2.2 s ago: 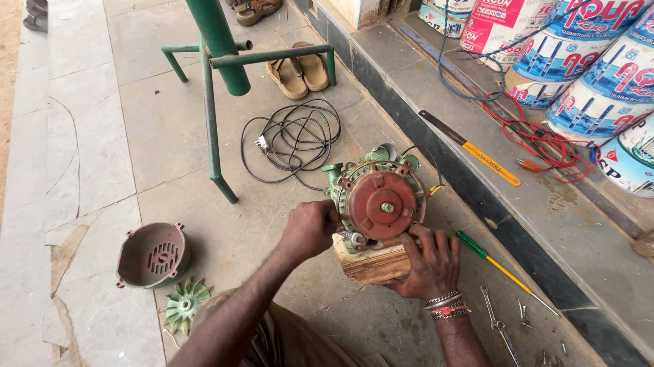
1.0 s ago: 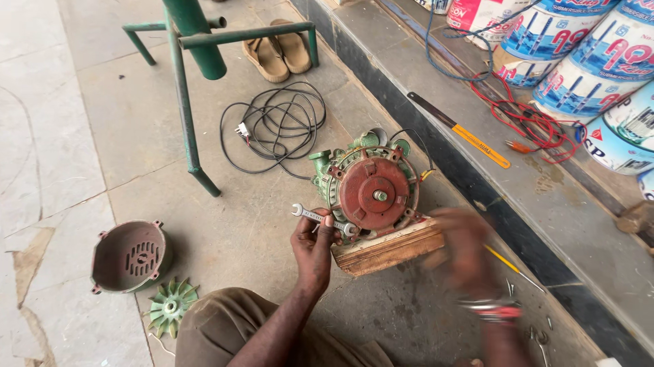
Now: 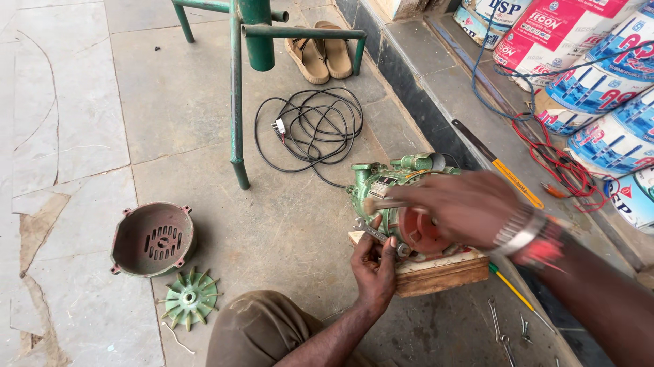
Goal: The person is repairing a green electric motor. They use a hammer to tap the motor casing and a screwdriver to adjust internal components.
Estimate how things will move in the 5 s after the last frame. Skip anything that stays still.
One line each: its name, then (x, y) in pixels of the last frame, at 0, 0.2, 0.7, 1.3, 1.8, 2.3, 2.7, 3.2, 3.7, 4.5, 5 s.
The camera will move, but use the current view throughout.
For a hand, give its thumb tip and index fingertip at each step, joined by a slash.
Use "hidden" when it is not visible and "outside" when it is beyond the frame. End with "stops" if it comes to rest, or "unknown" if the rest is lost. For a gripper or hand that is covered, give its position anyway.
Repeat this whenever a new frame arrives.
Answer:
small rusty hammer: (396, 203) (362, 216) (346, 205) (358, 225) (357, 226) (370, 224) (513, 293) (507, 296) (368, 209) (377, 220) (375, 224)
left hand: (392, 240)/(381, 219) (396, 238)/(393, 235) (395, 240)/(389, 226) (394, 244)/(394, 244) (394, 243)/(396, 240) (402, 241)/(398, 242) (386, 227)/(386, 220) (386, 233)/(382, 238) (393, 235)/(388, 244) stops
right hand: (438, 216)/(392, 194) (390, 210)/(352, 210) (378, 223)/(345, 204) (380, 227)/(356, 213) (379, 231)/(363, 215) (395, 229)/(367, 217) (504, 290)/(493, 292) (497, 292)/(484, 281) (398, 210)/(359, 211) (401, 230)/(359, 216) (392, 234)/(358, 215)

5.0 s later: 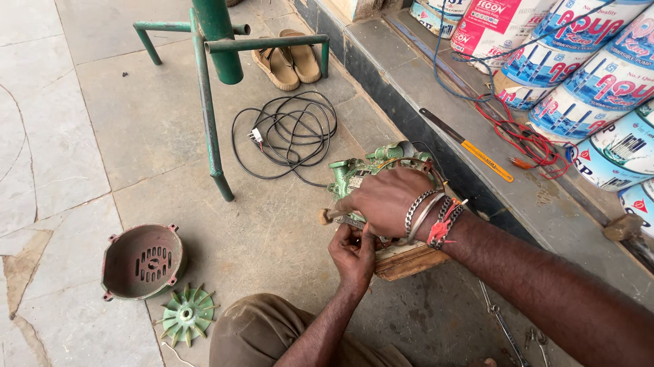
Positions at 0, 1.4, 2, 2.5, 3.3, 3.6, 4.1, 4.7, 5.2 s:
silver open-ended spanner: (357, 223) (358, 227) (356, 231) (355, 232) (352, 248) (360, 250) (358, 249) (381, 220) (379, 220)
small rusty hammer: (342, 212) (450, 296) stops
left hand: (368, 227)/(365, 236) (364, 229)/(351, 214) (355, 231)/(341, 226) (359, 232)/(339, 229) (355, 251)/(340, 264) (349, 269)/(351, 256) (345, 260)/(345, 263) (388, 196)/(381, 194) (387, 198)/(381, 198)
right hand: (364, 221)/(331, 208) (430, 272)/(455, 243) (403, 272)/(430, 231) (401, 272)/(430, 230) (401, 269)/(429, 228) (403, 271)/(430, 230) (402, 269)/(429, 228) stops

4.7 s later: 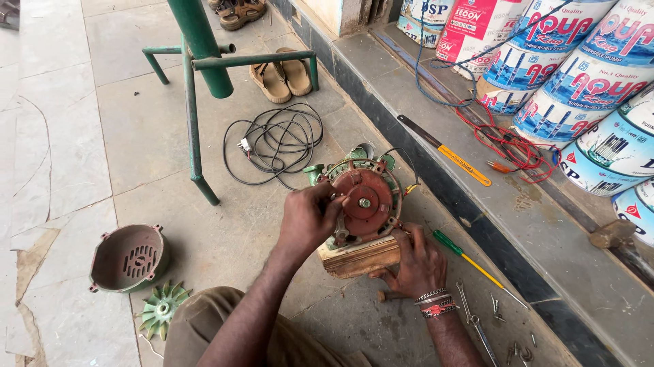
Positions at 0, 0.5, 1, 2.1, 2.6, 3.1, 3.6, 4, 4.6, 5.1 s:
silver open-ended spanner: (340, 221) (340, 225) (334, 228) (431, 323) (436, 312) (440, 317) (443, 321) stops
small rusty hammer: (401, 296) (401, 296) (401, 296) (401, 296) (401, 296) (432, 289) (456, 283) (471, 280) (467, 300) (463, 321)
small motor casing bolt: (340, 239) (340, 239) (341, 236) (336, 243) hidden hidden hidden hidden hidden (326, 238)
left hand: (344, 197)/(339, 196) (343, 200)/(338, 199) (325, 196)/(315, 203) (347, 236)/(343, 230) (347, 232)/(339, 229) (349, 225)/(345, 223) (345, 226)/(343, 224) (346, 233)/(340, 228) (351, 238)/(344, 232) (336, 236)/(327, 233)
right hand: (368, 273)/(397, 232) (368, 273)/(396, 231) (369, 271)/(395, 231) (434, 319)/(436, 314) (437, 312)/(448, 317) unknown

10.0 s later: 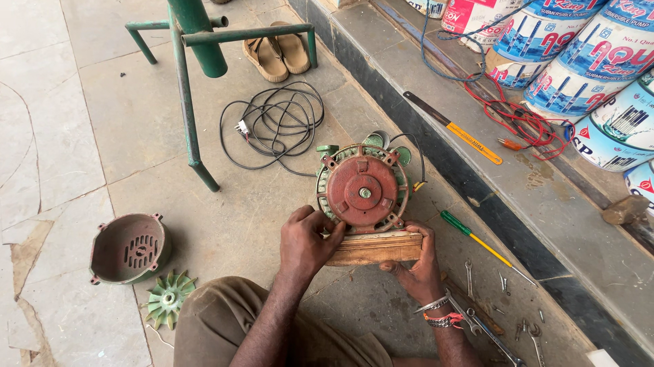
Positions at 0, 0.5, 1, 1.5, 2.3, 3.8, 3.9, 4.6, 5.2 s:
green electric motor on wooden base: (364, 199) (364, 199) (363, 199) (363, 198) (364, 197) (367, 211) (367, 214) (367, 238) (361, 198)
small motor casing bolt: (326, 232) (325, 231) (324, 227) (327, 232) (388, 266) hidden hidden hidden hidden
left hand: (340, 226)/(329, 226) (339, 226)/(331, 226) (337, 226)/(329, 222) (341, 227)/(330, 227) (382, 274)/(377, 267) (326, 184)/(333, 172) (325, 193)/(331, 178) (323, 273)/(325, 240) (310, 219)/(317, 194)
right hand: (381, 269)/(408, 225) (382, 270)/(408, 225) (382, 270)/(408, 226) (382, 270)/(408, 225) (411, 274)/(399, 261) (399, 227)/(407, 238) (399, 229)/(406, 240) (421, 291)/(405, 293) (401, 245)/(386, 256)

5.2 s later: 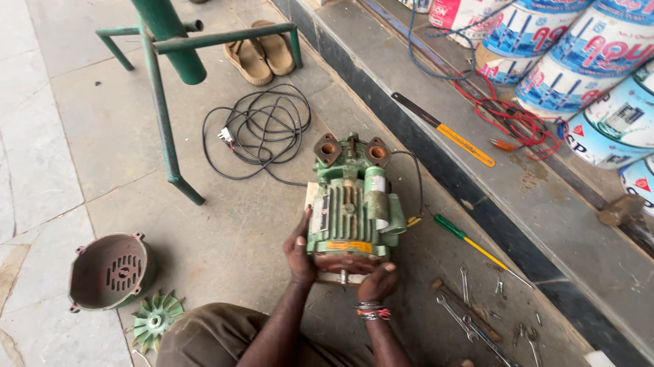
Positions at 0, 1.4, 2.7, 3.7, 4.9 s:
green electric motor on wooden base: (350, 209) (346, 218) (337, 216) (336, 218) (341, 213)
small rusty hammer: (467, 311) (474, 292) (316, 202) (328, 159) (297, 197)
left hand: (298, 232)/(306, 203) (321, 249)/(310, 258) (355, 252)/(315, 265) (356, 254)/(314, 261) (356, 253)/(315, 259)
right hand: (395, 252)/(380, 261) (474, 290)/(468, 272) (329, 201)/(332, 192) (322, 177)/(327, 169) (310, 204)/(314, 196)

